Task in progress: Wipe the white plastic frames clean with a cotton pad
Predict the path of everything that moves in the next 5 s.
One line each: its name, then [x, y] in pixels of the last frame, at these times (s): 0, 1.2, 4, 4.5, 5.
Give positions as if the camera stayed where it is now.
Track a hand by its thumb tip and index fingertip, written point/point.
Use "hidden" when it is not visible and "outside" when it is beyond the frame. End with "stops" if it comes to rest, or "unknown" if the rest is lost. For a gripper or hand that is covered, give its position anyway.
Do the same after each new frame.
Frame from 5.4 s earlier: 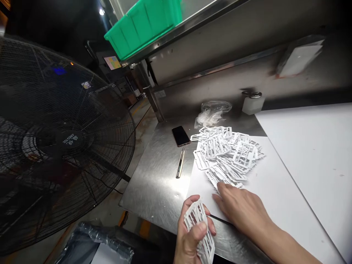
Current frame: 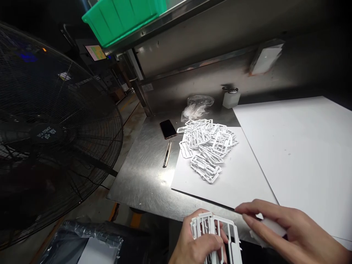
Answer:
stack of white plastic frames: [206, 236] [211, 253] [187, 222] [187, 217] [186, 227]
white cotton pad: [269, 229] hidden [226, 212] [233, 214] [225, 208]
single white plastic frame: [227, 241] outside hidden hidden hidden
single white plastic frame: hidden hidden [206, 169] [204, 186] [210, 223]
left hand: [222, 238]/[216, 220] [226, 263]/[224, 250] [178, 191]/[188, 192] [185, 195]/[188, 192] [194, 212]/[191, 205]
right hand: [245, 214]/[238, 209] [237, 239]/[250, 259] [215, 185]/[214, 179] [214, 187]/[218, 199] unknown

